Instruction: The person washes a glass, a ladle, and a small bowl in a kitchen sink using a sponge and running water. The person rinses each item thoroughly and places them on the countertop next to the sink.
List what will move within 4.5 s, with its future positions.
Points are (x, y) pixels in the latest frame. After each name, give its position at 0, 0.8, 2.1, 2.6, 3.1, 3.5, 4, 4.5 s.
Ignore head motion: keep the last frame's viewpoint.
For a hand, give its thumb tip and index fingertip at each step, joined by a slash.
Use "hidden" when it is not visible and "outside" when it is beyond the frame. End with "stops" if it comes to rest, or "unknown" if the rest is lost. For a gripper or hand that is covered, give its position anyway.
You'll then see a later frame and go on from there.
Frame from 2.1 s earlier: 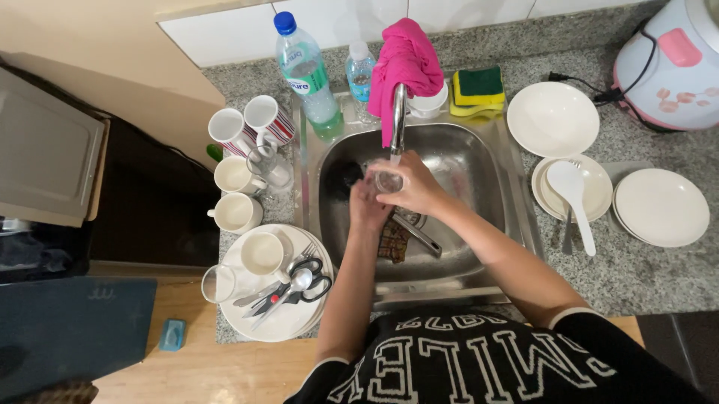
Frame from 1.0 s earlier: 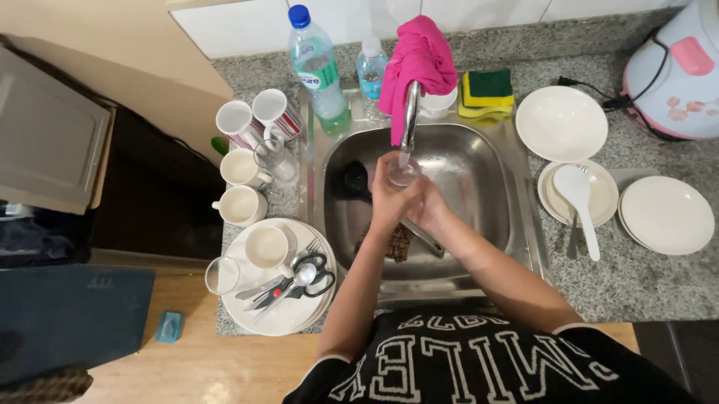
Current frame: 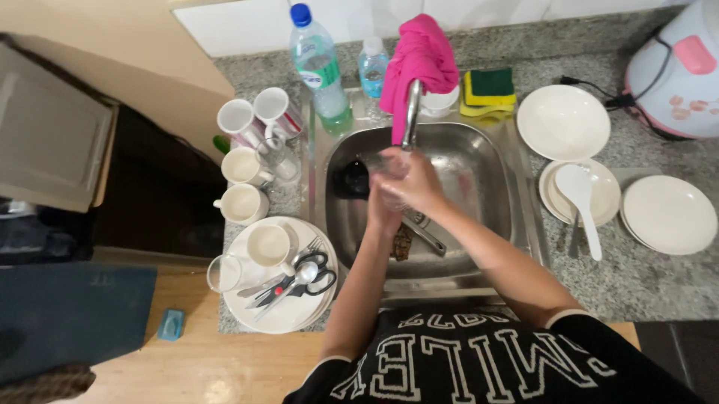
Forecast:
clear drinking glass: (389, 174) (416, 189) (382, 182) (385, 190) (392, 201) (392, 185) (414, 174) (409, 180)
left hand: (384, 179)/(399, 177) (424, 171)/(417, 156) (364, 179)/(373, 174) (352, 177)/(371, 182) (378, 179)/(403, 194) (384, 163)/(413, 167) (433, 194)/(414, 174) (400, 175)/(393, 172)
right hand: (374, 180)/(381, 154) (418, 187)/(418, 194) (385, 199)/(375, 147) (389, 208)/(375, 197) (394, 205)/(398, 206) (384, 169)/(394, 179) (425, 151)/(409, 157) (404, 167)/(413, 150)

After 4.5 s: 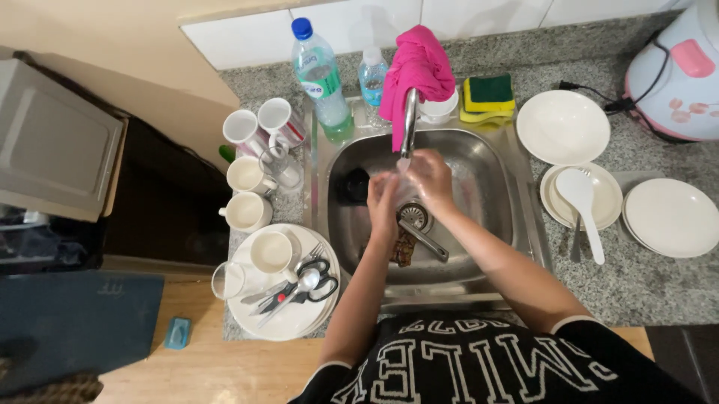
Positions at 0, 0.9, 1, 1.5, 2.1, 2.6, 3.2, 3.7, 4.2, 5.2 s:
clear drinking glass: (407, 183) (412, 199) (418, 202) (448, 229) (585, 208) (653, 147) (637, 140) (639, 134) stops
black ladle with steel handle: (404, 224) (404, 224) (404, 224) (404, 224) (404, 224) (404, 224) (404, 224) (404, 224) (404, 224) (391, 207)
left hand: (398, 178)/(391, 175) (385, 182)/(393, 179) (393, 182)/(404, 183) (420, 206)/(434, 211) (601, 198)/(554, 178) (685, 170)/(655, 126) (661, 153)/(640, 121) (622, 165)/(607, 143) (449, 196)/(439, 186) (402, 201)/(403, 195)
right hand: (402, 170)/(411, 153) (413, 173)/(398, 185) (417, 182)/(406, 186) (449, 214)/(440, 208) (602, 238)/(598, 197) (644, 169)/(671, 128) (622, 156)/(654, 119) (675, 152)/(689, 134) (493, 185)/(489, 178) (409, 228)/(406, 207)

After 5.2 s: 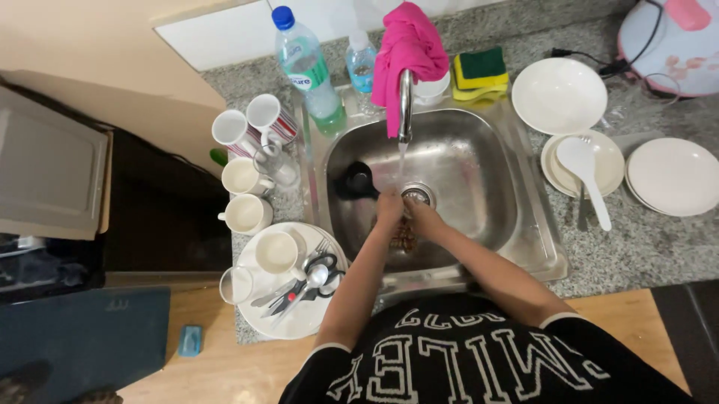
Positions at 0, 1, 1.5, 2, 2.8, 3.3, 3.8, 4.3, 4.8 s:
black ladle with steel handle: (388, 200) (439, 226) (424, 195) (397, 185) (391, 175) (401, 179) (388, 170) (367, 156) (394, 163)
left hand: (398, 192)/(398, 186) (404, 177)/(398, 175) (369, 152)/(375, 155) (364, 154)/(381, 155) (366, 153)/(381, 154) (347, 144)/(362, 144) (383, 150)/(383, 145) (363, 132)/(356, 137) (404, 152)/(407, 166)
right hand: (408, 219)/(402, 198) (442, 243)/(446, 243) (428, 220)/(434, 202) (377, 146)/(371, 148) (371, 178)/(362, 156) (397, 148)/(386, 153) (399, 154)/(393, 182) (401, 167)/(400, 203) (405, 201)/(415, 217)

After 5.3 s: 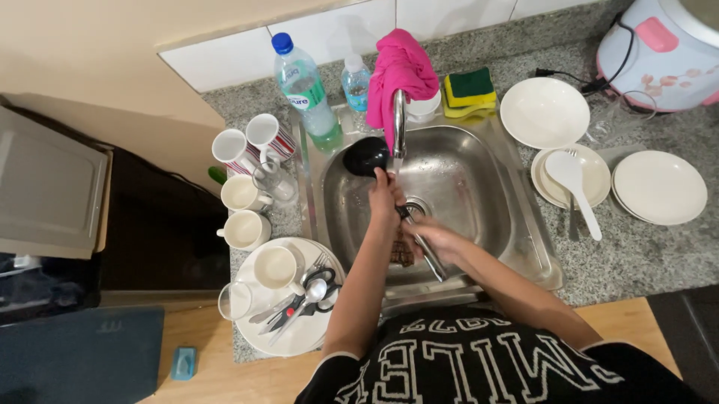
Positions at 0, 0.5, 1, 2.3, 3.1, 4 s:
black ladle with steel handle: (401, 210) (434, 217) (410, 222) (407, 223) (423, 151) (438, 166)
left hand: (379, 167)/(394, 175) (405, 183)/(389, 180) (379, 178)/(373, 175) (393, 176)/(371, 174) (389, 168)/(389, 193) (358, 177)/(370, 182)
right hand: (403, 220)/(407, 233) (441, 220)/(432, 224) (427, 202)/(421, 189) (389, 196)/(391, 199) (452, 112)/(436, 124) (417, 152)/(405, 159)

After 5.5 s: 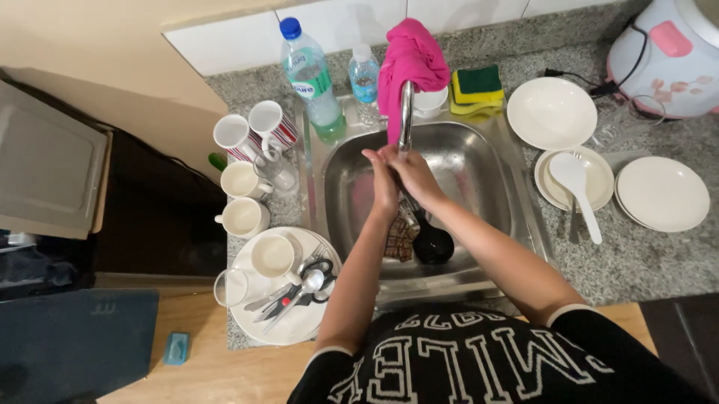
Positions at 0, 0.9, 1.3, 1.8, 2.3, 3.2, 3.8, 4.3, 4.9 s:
black ladle with steel handle: (413, 206) (408, 205) (410, 181) (452, 175) (453, 223) (434, 203) (413, 187) (407, 180) (410, 205)
left hand: (362, 146)/(396, 138) (395, 179)/(389, 172) (410, 192)/(405, 183) (388, 194)/(378, 188) (398, 182)/(384, 177) (375, 144)/(385, 145) (403, 171)/(417, 186) (401, 164)/(405, 181) (396, 187)/(420, 208)
right hand: (396, 145)/(398, 135) (410, 169)/(399, 176) (434, 134)/(406, 148) (522, 151)/(483, 153) (466, 230)/(443, 214) (408, 187)/(407, 192) (415, 138)/(406, 150) (398, 159)/(396, 162) (387, 165)/(358, 148)

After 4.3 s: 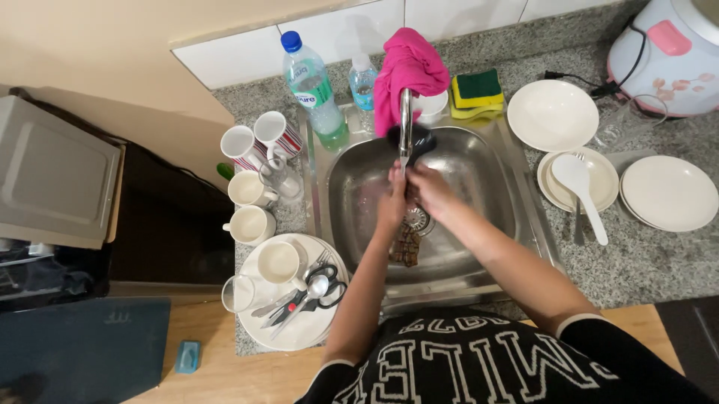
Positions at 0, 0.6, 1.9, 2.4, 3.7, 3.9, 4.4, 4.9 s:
black ladle with steel handle: (409, 183) (411, 207) (415, 209) (409, 195) (396, 200) (406, 197) (403, 196) (393, 171)
left hand: (402, 167)/(407, 184) (399, 190)/(423, 210) (405, 166)/(411, 174) (395, 171)/(379, 166) (385, 177)/(393, 171) (384, 174)/(390, 170) (383, 176)/(385, 178) (388, 166)/(382, 174)
right hand: (399, 163)/(397, 165) (388, 169)/(358, 152) (413, 180)/(413, 167) (409, 190)/(408, 184) (386, 174)/(377, 185) (402, 178)/(392, 183) (394, 181)/(393, 182) (404, 200)/(398, 171)

